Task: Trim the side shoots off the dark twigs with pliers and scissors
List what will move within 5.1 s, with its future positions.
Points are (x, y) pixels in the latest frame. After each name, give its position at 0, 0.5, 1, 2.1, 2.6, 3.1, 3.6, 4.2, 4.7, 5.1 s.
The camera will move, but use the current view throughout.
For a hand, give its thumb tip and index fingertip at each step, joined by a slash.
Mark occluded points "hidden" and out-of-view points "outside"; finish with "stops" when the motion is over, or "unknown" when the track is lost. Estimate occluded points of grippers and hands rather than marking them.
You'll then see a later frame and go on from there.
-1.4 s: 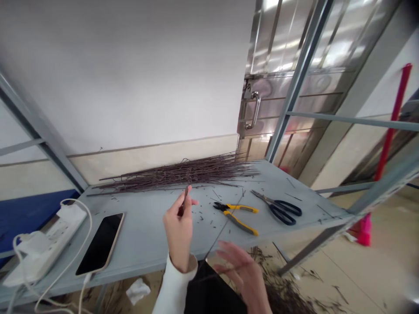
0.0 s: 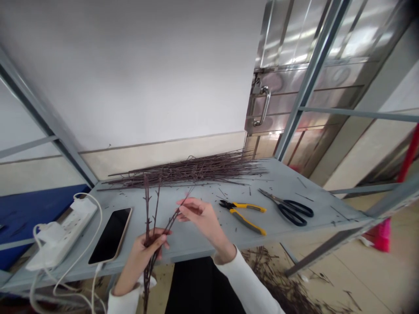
small bunch of dark twigs: (149, 244) (182, 216) (196, 205) (198, 202) (200, 203) (201, 206) (202, 207) (212, 216) (215, 217) (206, 208)
black-handled scissors: (285, 206) (285, 206) (282, 201) hidden (261, 196) (250, 195) (251, 201) (255, 196) (258, 195) (255, 199)
left hand: (169, 235)/(169, 234) (195, 206)/(193, 207) (209, 200)/(208, 198) (207, 196)/(206, 196) (208, 199)/(208, 199) (213, 202)/(213, 203) (212, 203)/(212, 205) (219, 211)/(222, 213) (220, 213)/(223, 211) (217, 205)/(218, 206)
right hand: (180, 207)/(179, 205) (205, 180)/(201, 172) (280, 196)/(282, 196) unknown

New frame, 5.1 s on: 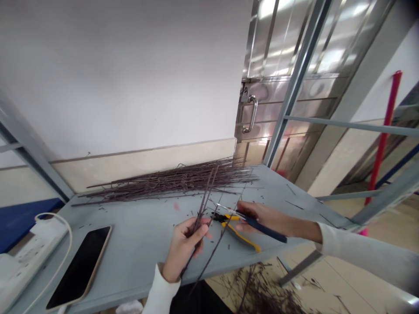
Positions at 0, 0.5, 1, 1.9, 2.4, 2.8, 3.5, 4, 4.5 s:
yellow-handled pliers: (234, 226) (234, 226) (234, 226) (233, 220) (234, 217) (233, 215) (231, 212) (227, 213) (232, 222)
black-handled scissors: (250, 222) (254, 224) (293, 219) (274, 208) stops
left hand: (208, 224)/(209, 223) (202, 221)/(204, 221) (200, 220)/(201, 220) (202, 223)/(204, 223) (200, 221)/(203, 222) (207, 224)/(208, 225) (210, 225)/(210, 229) (209, 223)/(207, 225) (207, 224)/(206, 226)
right hand: (235, 227)/(247, 219) (243, 234)/(251, 223) (283, 223)/(293, 220) (240, 234)/(237, 218) (240, 229)/(233, 221) (238, 227)/(231, 220) (238, 221)/(232, 212) (236, 219)/(230, 212) (239, 240)/(238, 233)

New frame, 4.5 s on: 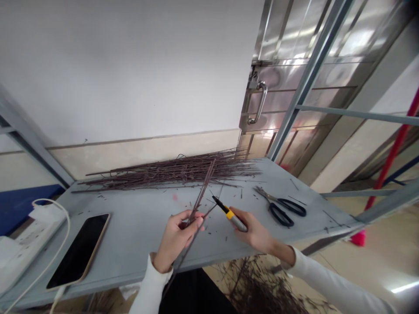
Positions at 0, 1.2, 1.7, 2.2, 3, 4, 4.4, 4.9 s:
small bunch of dark twigs: (191, 221) (201, 230) (189, 226) (193, 225) (189, 224) (194, 225) (197, 228) (198, 225)
yellow-handled pliers: (230, 215) (234, 208) (239, 226) (236, 223) (314, 193) (235, 206) (234, 208) (236, 214)
left hand: (204, 217)/(203, 218) (209, 223)/(210, 227) (201, 221)/(203, 223) (207, 221)/(207, 220) (200, 222)/(200, 223) (217, 242)/(209, 225) (211, 227)/(215, 225) (219, 236)/(216, 222)
right hand: (236, 234)/(236, 226) (243, 222)/(237, 211) (263, 252)/(247, 242) (241, 246)/(231, 235) (285, 195)/(294, 196) (236, 216)/(239, 205) (231, 212)/(236, 202) (249, 212)/(235, 211)

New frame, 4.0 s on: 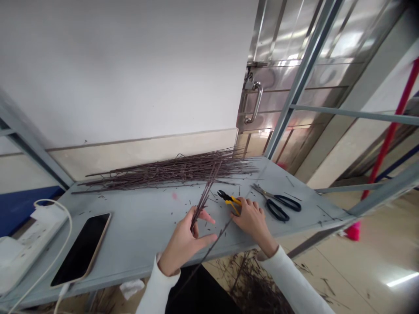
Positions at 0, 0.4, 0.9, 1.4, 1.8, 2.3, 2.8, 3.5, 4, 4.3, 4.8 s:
small bunch of dark twigs: (194, 221) (197, 223) (198, 221) (191, 217) (187, 217) (182, 220) (186, 225) (195, 228) (187, 229) (180, 230) (202, 231)
black-handled scissors: (274, 201) (274, 201) (274, 201) (273, 200) (283, 201) (255, 218) (240, 221) (250, 219) (242, 227) (237, 233) (241, 228)
left hand: (216, 236)/(208, 220) (210, 222)/(214, 220) (218, 230)/(215, 217) (211, 220)/(209, 212) (205, 217)/(204, 209) (200, 217)/(200, 210) (203, 221)/(203, 223) (203, 222)/(208, 223) (205, 230)/(206, 225) (199, 229)/(202, 224) (199, 227)/(208, 214)
right hand: (234, 213)/(237, 202) (230, 209)/(234, 199) (246, 207)/(233, 206) (275, 207)/(279, 202) (287, 204)/(288, 200) (244, 219)/(249, 211) (228, 222)/(237, 214) (239, 216)/(252, 214) (231, 226)/(239, 210) (224, 227)/(241, 217) (226, 222)/(237, 218)

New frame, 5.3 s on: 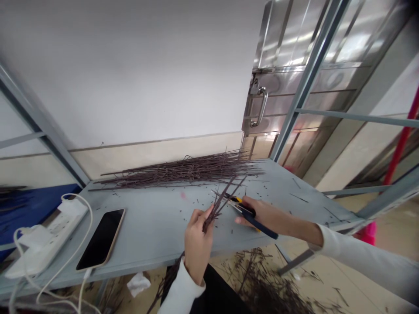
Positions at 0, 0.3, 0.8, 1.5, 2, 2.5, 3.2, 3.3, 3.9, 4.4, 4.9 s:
small bunch of dark twigs: (208, 222) (198, 220) (186, 214) (187, 213) (187, 218) (187, 218) (187, 217) (187, 217) (192, 217) stops
yellow-handled pliers: (240, 204) (240, 204) (240, 204) (240, 204) (242, 203) (240, 202) (231, 211) (231, 211) (231, 207) (229, 204) (226, 206)
black-handled scissors: (248, 215) (247, 216) (251, 216) (274, 199) (280, 201) stops
left hand: (208, 218)/(215, 210) (210, 217)/(213, 213) (200, 210)/(201, 207) (203, 211)/(202, 206) (204, 215)/(202, 213) (204, 217)/(201, 214) (202, 215)/(199, 214) (203, 215)/(201, 214) (211, 215)/(209, 216) (210, 215)/(207, 216) (209, 211)/(209, 213)
right hand: (234, 218)/(245, 213) (233, 218)/(242, 213) (243, 227)/(251, 216) (262, 202)/(265, 198) (243, 214)/(241, 203) (256, 191)/(234, 202) (234, 221)/(227, 208) (234, 221)/(228, 207) (230, 215)/(228, 213) (231, 206)/(226, 195) (229, 213)/(228, 207)

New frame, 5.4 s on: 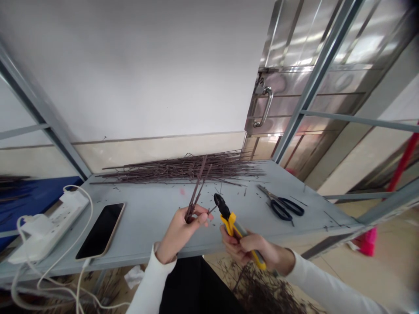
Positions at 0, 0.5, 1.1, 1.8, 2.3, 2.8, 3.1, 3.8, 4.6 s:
small bunch of dark twigs: (189, 215) (198, 217) (194, 211) (200, 209) (201, 210) (203, 215) (197, 213) (195, 213) (186, 209)
yellow-handled pliers: (232, 226) (231, 205) (232, 218) (228, 206) (232, 213) (237, 214) (237, 202) (245, 234) (266, 198)
left hand: (210, 213)/(209, 221) (210, 211)/(210, 212) (206, 207)/(208, 207) (214, 206)/(212, 212) (214, 208)/(211, 212) (219, 215)/(219, 222) (216, 213)/(217, 220) (217, 214)/(214, 223) (208, 204)/(209, 207)
right hand: (242, 252)/(237, 241) (237, 218)/(239, 211) (243, 240)/(240, 232) (227, 217)/(226, 210) (233, 227)/(233, 220) (239, 231)/(236, 221) (239, 209)/(239, 201) (248, 249)/(252, 242) (255, 204)/(258, 200)

